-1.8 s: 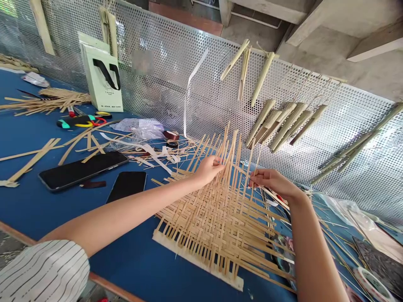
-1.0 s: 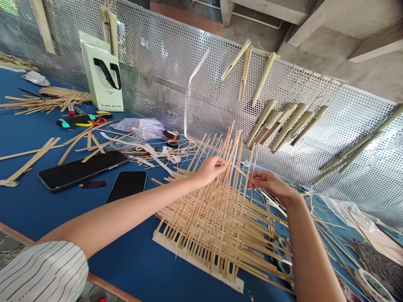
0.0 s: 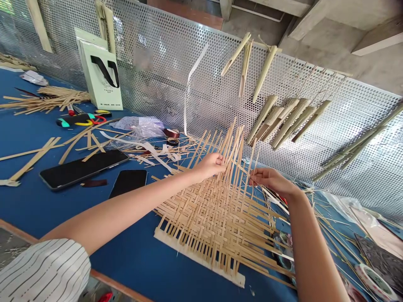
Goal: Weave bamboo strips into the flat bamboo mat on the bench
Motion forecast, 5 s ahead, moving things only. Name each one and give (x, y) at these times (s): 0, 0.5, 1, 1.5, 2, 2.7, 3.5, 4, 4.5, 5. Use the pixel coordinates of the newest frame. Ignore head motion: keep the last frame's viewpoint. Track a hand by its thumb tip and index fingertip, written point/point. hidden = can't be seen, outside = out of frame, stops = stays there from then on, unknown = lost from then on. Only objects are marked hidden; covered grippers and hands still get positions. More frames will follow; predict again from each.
left hand: (225, 170)/(226, 165) (227, 165)/(225, 166) (228, 162)/(225, 164) (228, 162)/(226, 163) (228, 160)/(225, 163) (227, 160)/(226, 164) (226, 164)/(228, 157) (226, 164)/(226, 157) (224, 164)/(227, 157) (224, 164)/(222, 150)

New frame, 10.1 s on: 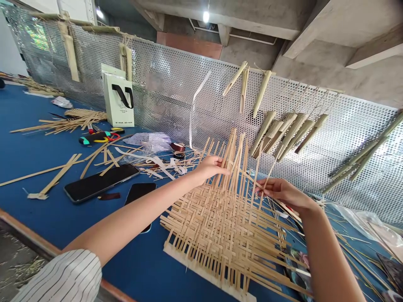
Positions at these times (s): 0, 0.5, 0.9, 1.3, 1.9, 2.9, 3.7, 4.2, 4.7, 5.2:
right hand: (264, 192)/(255, 184) (264, 191)/(255, 183) (265, 191)/(255, 183) (263, 192)/(254, 184) (263, 195)/(255, 187) (262, 194)/(254, 185) (268, 183)/(255, 180) (252, 180)/(250, 185) (256, 183)/(252, 178) (257, 193)/(254, 183)

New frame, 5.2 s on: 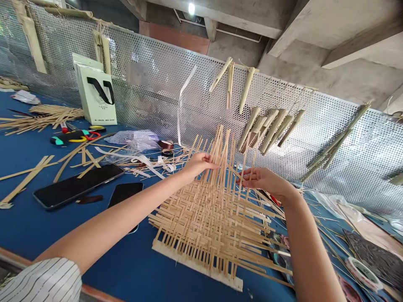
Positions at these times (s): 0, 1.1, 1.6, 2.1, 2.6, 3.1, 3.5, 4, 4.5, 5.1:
left hand: (220, 167)/(214, 164) (221, 166)/(218, 162) (229, 178)/(217, 159) (228, 176)/(224, 166) (228, 175)/(222, 167) (228, 174)/(225, 164) (228, 174)/(226, 167) (227, 173)/(223, 166) stops
right hand: (242, 186)/(240, 176) (236, 169)/(235, 169) (235, 169)/(236, 168) (234, 170)/(233, 166) (233, 169)/(232, 167) (234, 169)/(233, 167) (234, 170)/(233, 167) (233, 171)/(229, 169) (235, 174)/(232, 169) (238, 171)/(233, 171)

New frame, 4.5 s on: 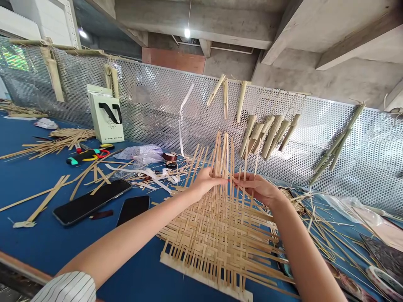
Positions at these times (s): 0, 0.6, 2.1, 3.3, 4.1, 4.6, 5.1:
thin bamboo strip: (232, 177) (235, 180) (237, 182) (236, 181) (235, 183) (234, 188) hidden
left hand: (229, 182)/(224, 177) (229, 182)/(224, 176) (229, 182)/(222, 177) (228, 182)/(224, 175) (228, 183)/(223, 177) (225, 186)/(221, 181) (221, 190)/(217, 178)
right hand: (236, 182)/(233, 178) (238, 179)/(234, 179) (238, 178)/(234, 178) (235, 181)/(233, 180) (234, 183)/(233, 181) (251, 206)/(244, 198) unknown

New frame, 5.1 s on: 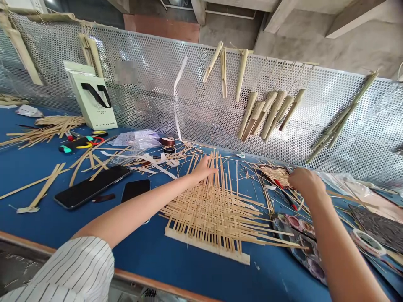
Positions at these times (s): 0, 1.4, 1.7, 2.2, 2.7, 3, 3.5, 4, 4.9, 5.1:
thin bamboo strip: hidden (214, 182) (209, 179) (209, 178) (207, 177) (207, 177) (207, 177) (217, 169) (213, 171) (213, 172)
left hand: (220, 170)/(215, 160) (214, 196)/(212, 182) (213, 196)/(209, 183) (213, 196)/(211, 182) (212, 196)/(211, 183) (212, 196)/(212, 182) (212, 195)/(212, 182) (212, 196)/(211, 184) (205, 186)/(210, 184) (205, 186)/(210, 183)

